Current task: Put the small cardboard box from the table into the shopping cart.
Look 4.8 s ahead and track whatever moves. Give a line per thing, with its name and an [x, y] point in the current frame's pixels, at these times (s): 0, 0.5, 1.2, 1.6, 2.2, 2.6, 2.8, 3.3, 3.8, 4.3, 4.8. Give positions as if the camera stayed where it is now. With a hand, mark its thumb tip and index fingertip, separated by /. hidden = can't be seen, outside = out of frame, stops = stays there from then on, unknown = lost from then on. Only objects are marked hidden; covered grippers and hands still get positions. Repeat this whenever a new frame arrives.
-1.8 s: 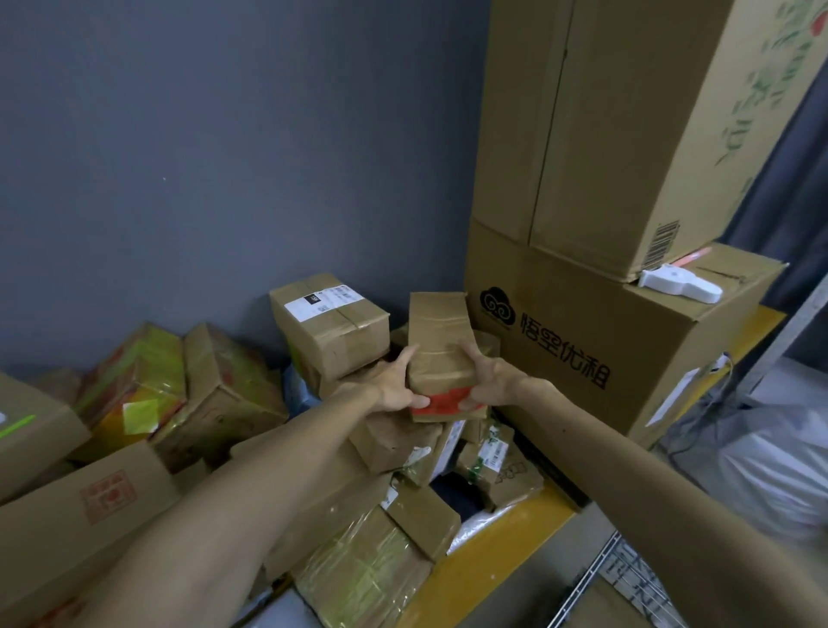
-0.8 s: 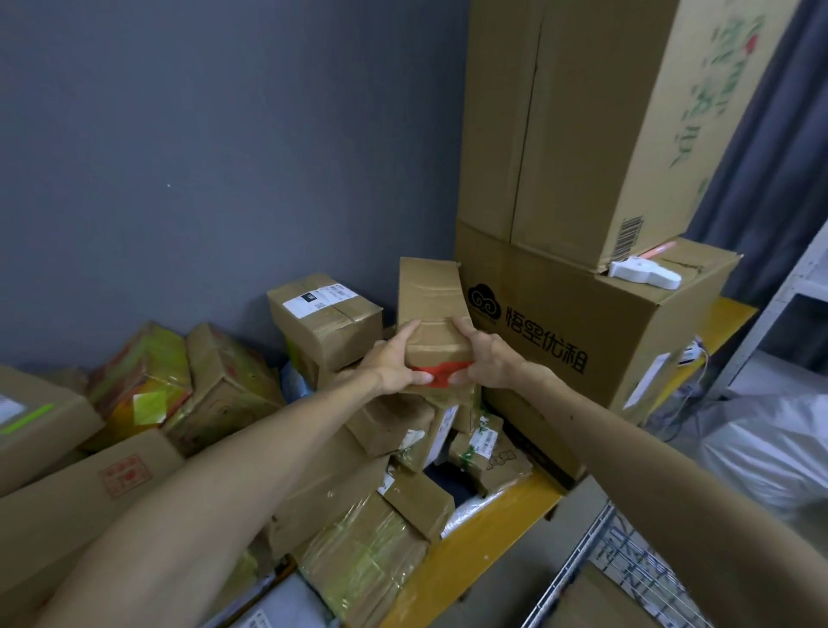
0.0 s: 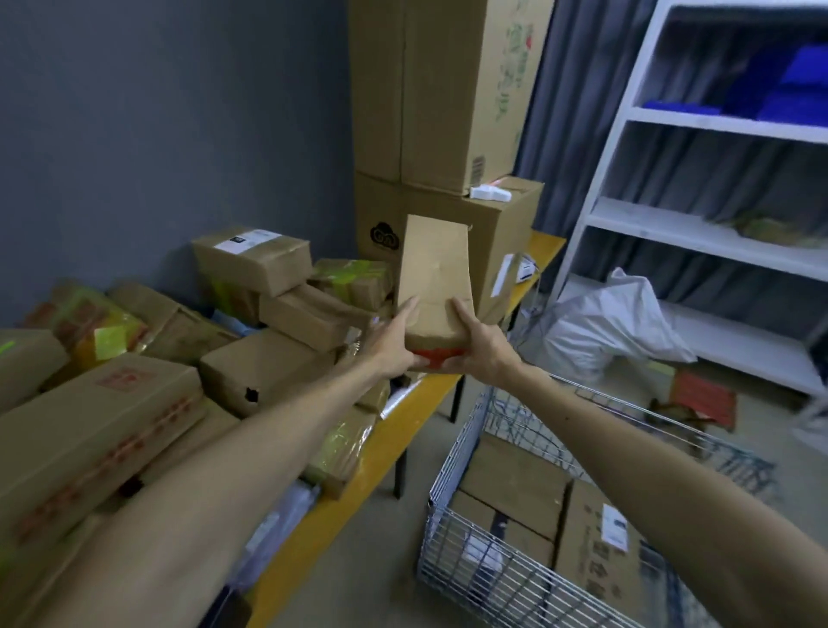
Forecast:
narrow cardboard box with red end: [435, 287] [654, 342] [777, 455] [742, 493] [684, 539] [677, 551] [672, 550] [667, 561] [666, 552] [670, 551] [714, 534]
left hand: [430, 358]/[413, 293] [639, 425]/[631, 350] [785, 537]/[759, 461] [740, 554]/[726, 498] [684, 588]/[669, 541] [676, 596]/[661, 549] [669, 590]/[656, 549] [658, 607]/[651, 565] [650, 594]/[648, 564] [647, 586]/[644, 560] [668, 523]/[672, 506]
right hand: [439, 365]/[457, 297] [659, 436]/[684, 365] [786, 540]/[806, 478] [750, 557]/[759, 513] [703, 561]/[690, 568] [697, 570]/[684, 579] [689, 560]/[676, 573] [682, 591]/[675, 588] [682, 584]/[673, 591] unknown

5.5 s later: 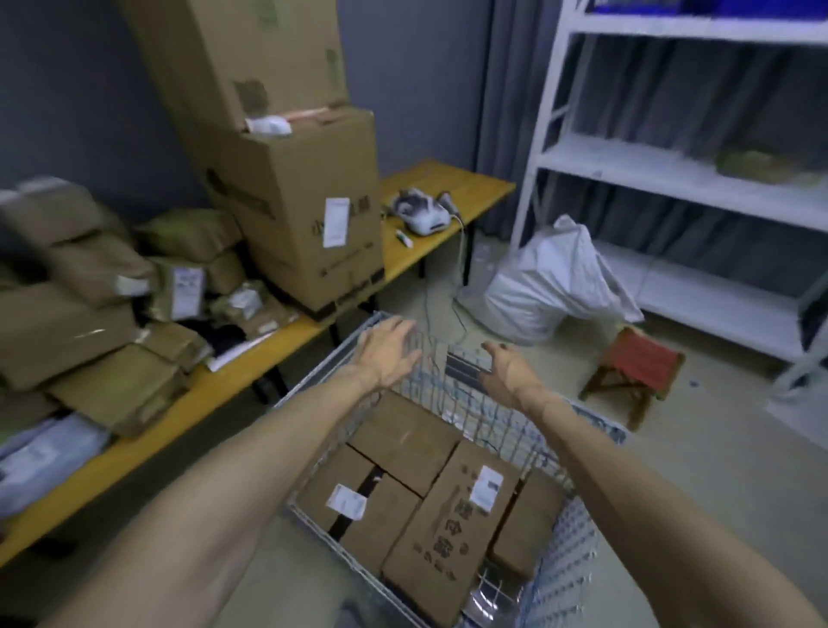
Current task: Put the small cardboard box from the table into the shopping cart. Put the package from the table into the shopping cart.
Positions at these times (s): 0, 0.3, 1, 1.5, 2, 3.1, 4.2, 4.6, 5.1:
small taped box with white label: [52, 211] [52, 211] [52, 211] [52, 211] [52, 211] [50, 207] [44, 197] [34, 163] [50, 157]
left hand: [419, 347]/[409, 322] [301, 314]/[286, 288] outside outside outside [20, 216]/outside [35, 210]/[0, 177] [11, 182]/outside [4, 196]/outside
right hand: [478, 375]/[484, 347] [398, 328]/[404, 291] [26, 287]/[53, 236] outside [37, 209]/[27, 163] [51, 202]/[62, 171] [59, 215]/[44, 170] [48, 191]/[38, 141] [46, 204]/[30, 136]

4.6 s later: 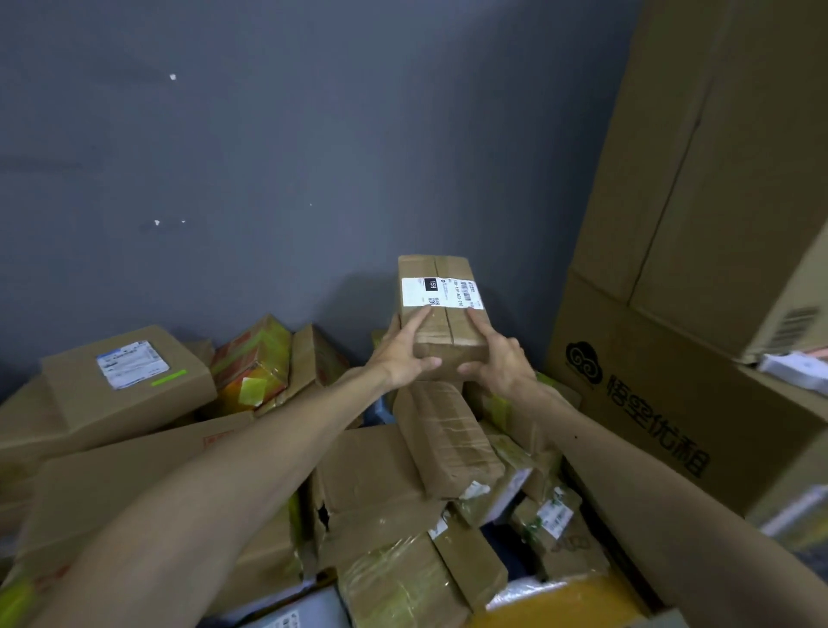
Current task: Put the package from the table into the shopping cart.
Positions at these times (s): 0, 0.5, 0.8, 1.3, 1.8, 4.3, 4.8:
small taped box with white label: [441, 313] [483, 350] [585, 453] outside hidden outside outside
left hand: [440, 357]/[428, 303] [466, 417]/[466, 340] [546, 547]/[559, 432] outside unknown
right hand: [461, 367]/[474, 309] [499, 434]/[526, 348] [596, 577]/[650, 472] outside unknown

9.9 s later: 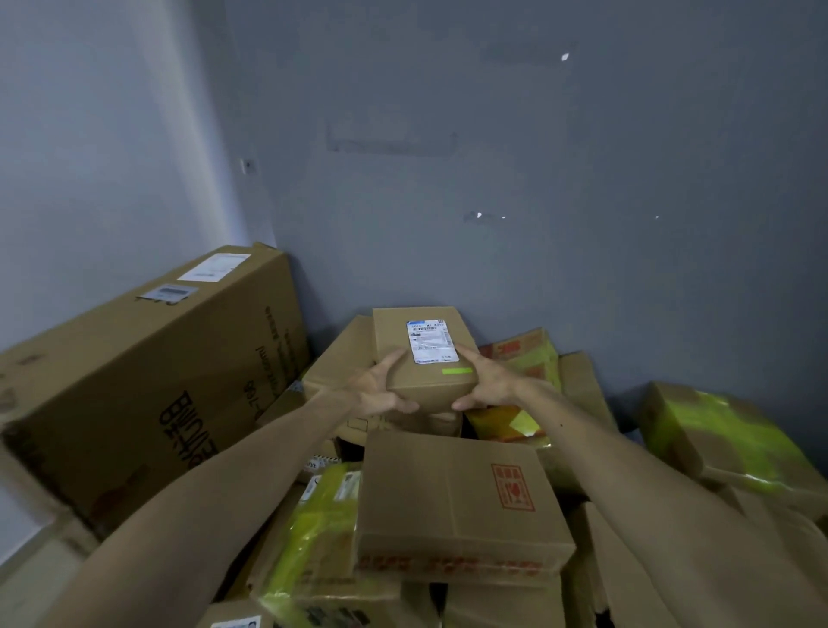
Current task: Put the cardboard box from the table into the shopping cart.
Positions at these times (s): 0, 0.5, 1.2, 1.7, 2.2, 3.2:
flat box with label and green sticker: [426, 354] [428, 334] [468, 335] [693, 493] hidden hidden
left hand: [420, 410]/[402, 351] [426, 392]/[402, 327] [433, 422]/[430, 318] outside/[616, 440] unknown
right hand: [453, 411]/[455, 343] [457, 395]/[462, 322] [476, 433]/[528, 333] outside unknown

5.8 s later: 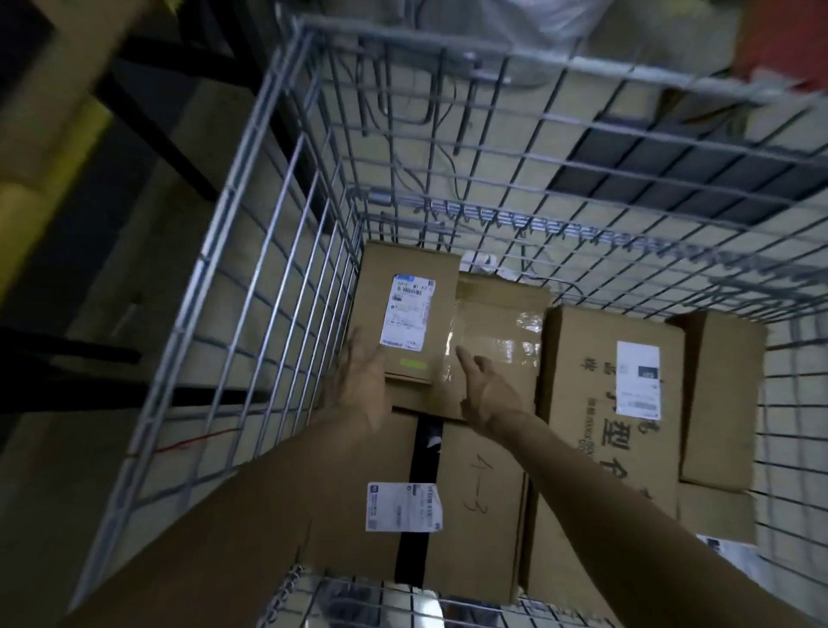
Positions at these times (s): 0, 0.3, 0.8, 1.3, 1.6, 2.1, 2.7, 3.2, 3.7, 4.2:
left hand: [369, 382]/[386, 342] [381, 394]/[392, 340] unknown
right hand: [467, 399]/[462, 344] [515, 430]/[517, 345] unknown

